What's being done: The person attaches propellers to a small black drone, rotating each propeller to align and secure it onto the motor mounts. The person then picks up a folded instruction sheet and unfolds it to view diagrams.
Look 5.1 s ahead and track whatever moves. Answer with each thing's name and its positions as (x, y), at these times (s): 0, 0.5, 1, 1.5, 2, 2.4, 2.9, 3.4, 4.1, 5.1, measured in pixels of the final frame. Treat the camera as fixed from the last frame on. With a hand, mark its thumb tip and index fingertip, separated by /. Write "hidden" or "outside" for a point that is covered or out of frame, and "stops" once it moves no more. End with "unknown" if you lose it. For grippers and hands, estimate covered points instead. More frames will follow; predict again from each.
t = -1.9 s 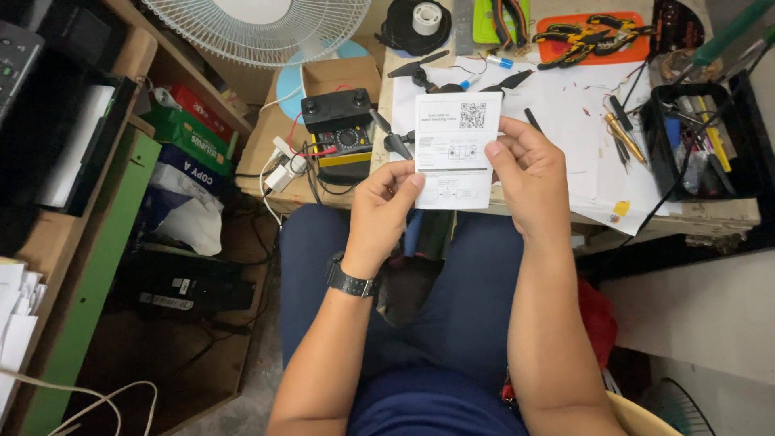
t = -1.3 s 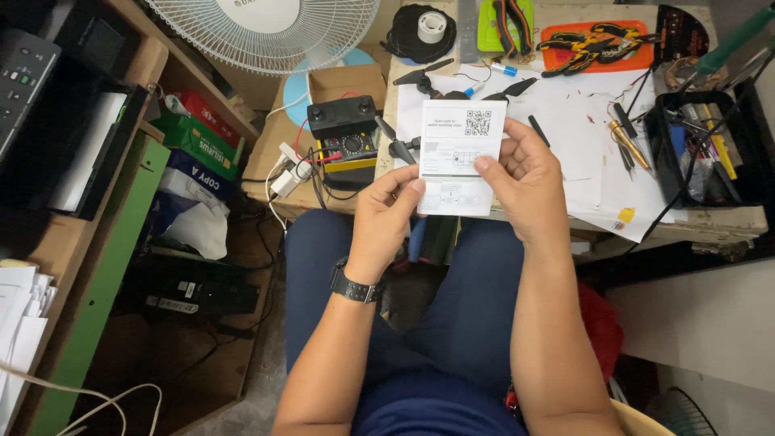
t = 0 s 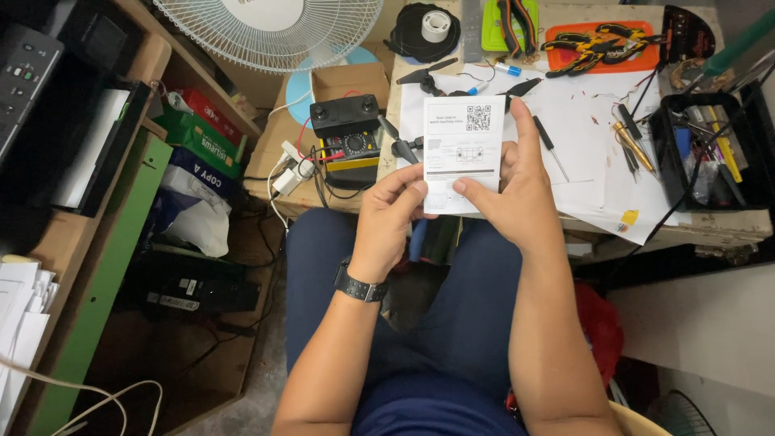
white folded instruction sheet: (463, 155) (456, 150) (454, 149) (452, 149) (450, 153) (429, 168) stops
left hand: (426, 184)/(431, 166) (418, 182)/(422, 163) (416, 181)/(421, 162) (416, 180)/(421, 160) (430, 184)/(394, 141) (376, 164)/(403, 139) (352, 165)/(390, 138) stops
right hand: (459, 183)/(517, 103) (476, 180)/(517, 104) (479, 179)/(505, 111) (479, 175)/(490, 121) (466, 177)/(480, 140) (461, 173)/(469, 144) (476, 167)/(482, 143) (476, 170)/(481, 145) stops

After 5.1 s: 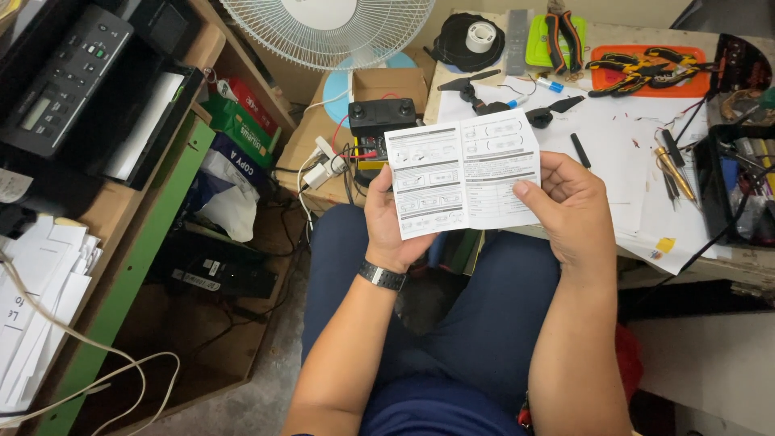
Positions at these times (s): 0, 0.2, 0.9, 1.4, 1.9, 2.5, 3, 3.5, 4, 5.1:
white folded instruction sheet: (464, 173) (463, 173) (462, 174) (462, 175) (464, 173) (462, 175) (461, 176) (461, 173) (443, 193) (494, 215)
left hand: (390, 166)/(431, 142) (390, 166)/(431, 143) (389, 164)/(429, 144) (388, 163)/(431, 143) (391, 163)/(431, 142) (388, 162)/(430, 142) (389, 163)/(429, 144) (387, 162)/(427, 143) (427, 174)/(440, 138) (479, 202)/(479, 201)
right hand: (510, 183)/(518, 158) (510, 183)/(516, 159) (506, 184)/(512, 159) (504, 185)/(509, 160) (505, 186)/(509, 162) (501, 187)/(506, 161) (502, 187)/(505, 161) (509, 180)/(509, 158) (478, 192)/(445, 182) (510, 186)/(515, 171)

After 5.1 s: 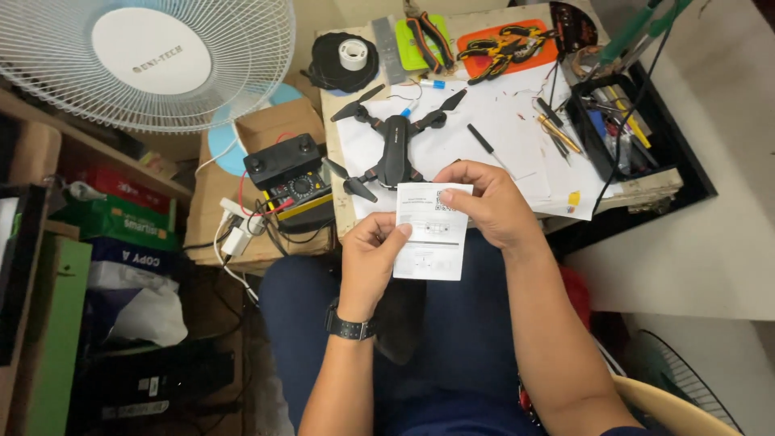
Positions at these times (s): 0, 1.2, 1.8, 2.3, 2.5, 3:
white folded instruction sheet: (432, 231) (423, 237) (431, 234) (412, 204) (473, 139) (507, 116)
left hand: (414, 223)/(413, 222) (407, 230)/(406, 228) (416, 229)/(414, 226) (389, 212)/(386, 207) (407, 214)/(402, 198) (421, 221)/(423, 211)
right hand: (436, 199)/(436, 183) (449, 192)/(457, 185) (449, 188)/(462, 182) (431, 205)/(426, 184) (499, 152)/(497, 139) (531, 113)/(533, 101)

